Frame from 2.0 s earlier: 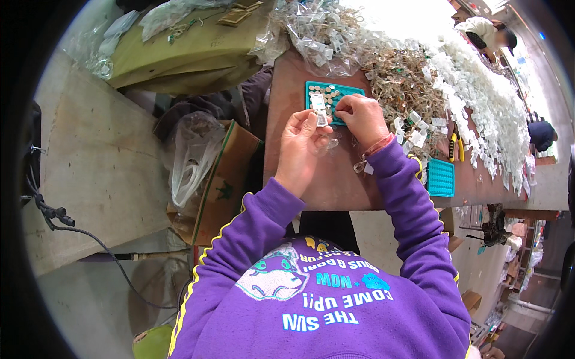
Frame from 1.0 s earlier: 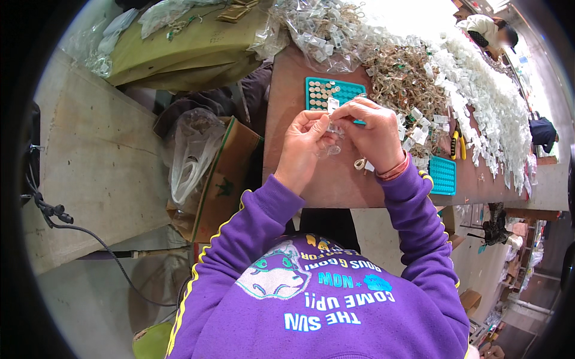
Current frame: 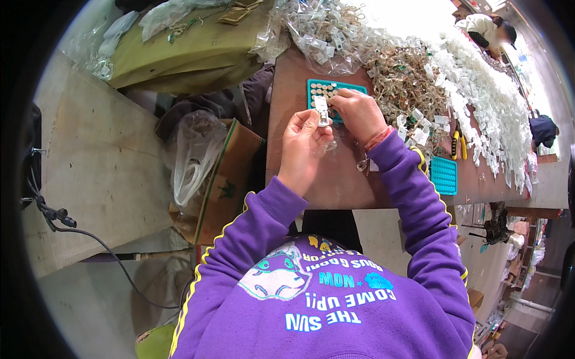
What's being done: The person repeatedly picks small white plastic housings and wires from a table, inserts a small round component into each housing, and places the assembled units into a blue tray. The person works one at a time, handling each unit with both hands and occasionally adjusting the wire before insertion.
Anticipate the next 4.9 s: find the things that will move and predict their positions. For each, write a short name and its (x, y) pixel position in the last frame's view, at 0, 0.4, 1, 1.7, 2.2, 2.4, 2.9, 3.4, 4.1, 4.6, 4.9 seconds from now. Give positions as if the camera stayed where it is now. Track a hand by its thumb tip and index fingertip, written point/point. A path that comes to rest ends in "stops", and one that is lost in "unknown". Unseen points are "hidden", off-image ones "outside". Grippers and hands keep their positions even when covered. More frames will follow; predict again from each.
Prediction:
white plastic housing with coiled LED wire: (322, 111) (329, 113) (325, 113) (330, 129) (343, 131) (331, 119) (341, 119) (345, 131) (345, 133) (332, 118) (326, 115)
silver button cell battery: (330, 102) (335, 112) (325, 117) hidden hidden hidden hidden hidden hidden hidden hidden
left hand: (311, 112)/(314, 112) (320, 114)/(323, 113) (318, 116)/(321, 115) (322, 118)/(333, 117) (328, 125)/(339, 122) (321, 117)/(325, 112) (324, 120)/(332, 115) (336, 127)/(340, 123) (333, 126)/(340, 124) (321, 115)/(322, 110) (316, 114)/(316, 108)
right hand: (334, 106)/(330, 102) (342, 113)/(342, 107) (339, 128)/(332, 117) (335, 137)/(334, 116) (343, 137)/(343, 119) (347, 139)/(344, 123) (341, 136)/(344, 108) (348, 142)/(345, 120) (348, 139)/(349, 127) (343, 164)/(343, 159) (334, 167)/(335, 160)

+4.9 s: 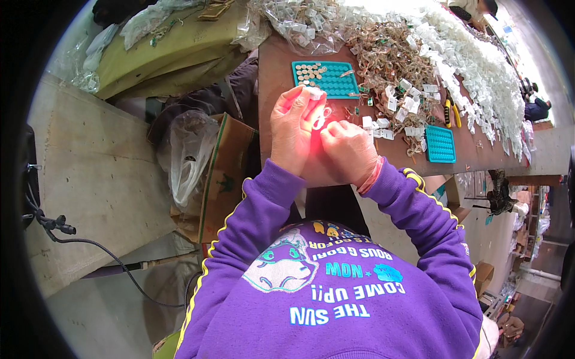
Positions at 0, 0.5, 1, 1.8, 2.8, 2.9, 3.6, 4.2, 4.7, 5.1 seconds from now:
white plastic housing with coiled LED wire: (314, 93) (309, 90) (303, 91) (340, 114) (339, 116) (338, 117) (351, 126) hidden hidden hidden
small clear plastic tab: hidden hidden (327, 121) (348, 112) (345, 113) (344, 113) hidden hidden hidden hidden
left hand: (304, 93)/(303, 87) (297, 91)/(300, 86) (291, 90)/(297, 84) (330, 106)/(340, 103) (331, 108)/(340, 106) (332, 108)/(341, 106) (349, 128)/(353, 124) (343, 72)/(344, 69) (332, 94)/(333, 90) (359, 128)/(371, 122)
right hand: (329, 145)/(329, 137) (327, 144)/(329, 140) (336, 125)/(333, 116) (353, 111)/(352, 110) (348, 116)/(350, 113) (347, 116)/(350, 113) (365, 118)/(366, 114) (394, 150)/(394, 147) (391, 139)/(388, 136) (397, 145)/(396, 141)

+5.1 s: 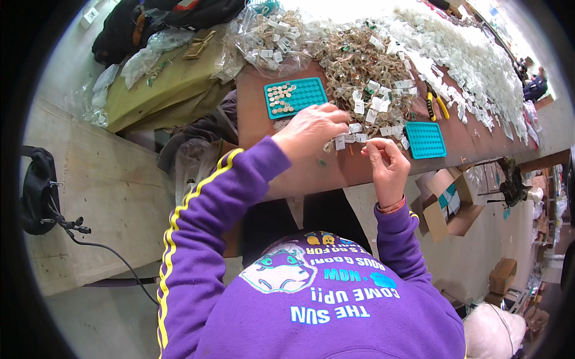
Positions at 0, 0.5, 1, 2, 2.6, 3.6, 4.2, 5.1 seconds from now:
white hinged plastic housing: hidden (290, 89) (287, 157) (289, 160) (286, 161) (292, 158) (300, 147) (321, 168)
coiled LED wire with green circuit board: (321, 155) (311, 143) (326, 153) (325, 162) (326, 182) (336, 171) (325, 177) (313, 215)
left hand: (333, 136)/(344, 129) (292, 95)/(292, 81) (309, 158)/(311, 165) (315, 157)/(320, 145) (312, 159)/(315, 152) (298, 150)/(304, 136) (306, 160)/(298, 149) (314, 180)/(309, 173)
right hand: (369, 146)/(368, 143) (329, 165)/(330, 157) (335, 157)/(330, 147) (326, 155)/(324, 147) (321, 168)/(319, 168) (334, 154)/(328, 151) (321, 156)/(315, 155) (317, 176)/(308, 173)

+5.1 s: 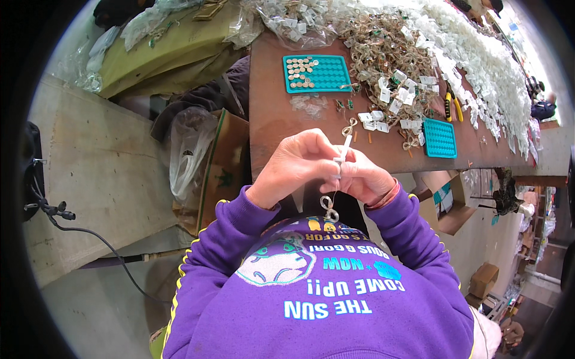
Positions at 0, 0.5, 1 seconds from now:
white hinged plastic housing: (343, 154) (328, 130) (320, 129)
coiled LED wire with green circuit board: (330, 205) (329, 172) (333, 172)
left hand: (335, 167)/(331, 158) (327, 141)/(321, 136) (316, 136)/(316, 133)
right hand: (339, 163)/(326, 157) (331, 157)/(332, 157) (326, 156)/(326, 158)

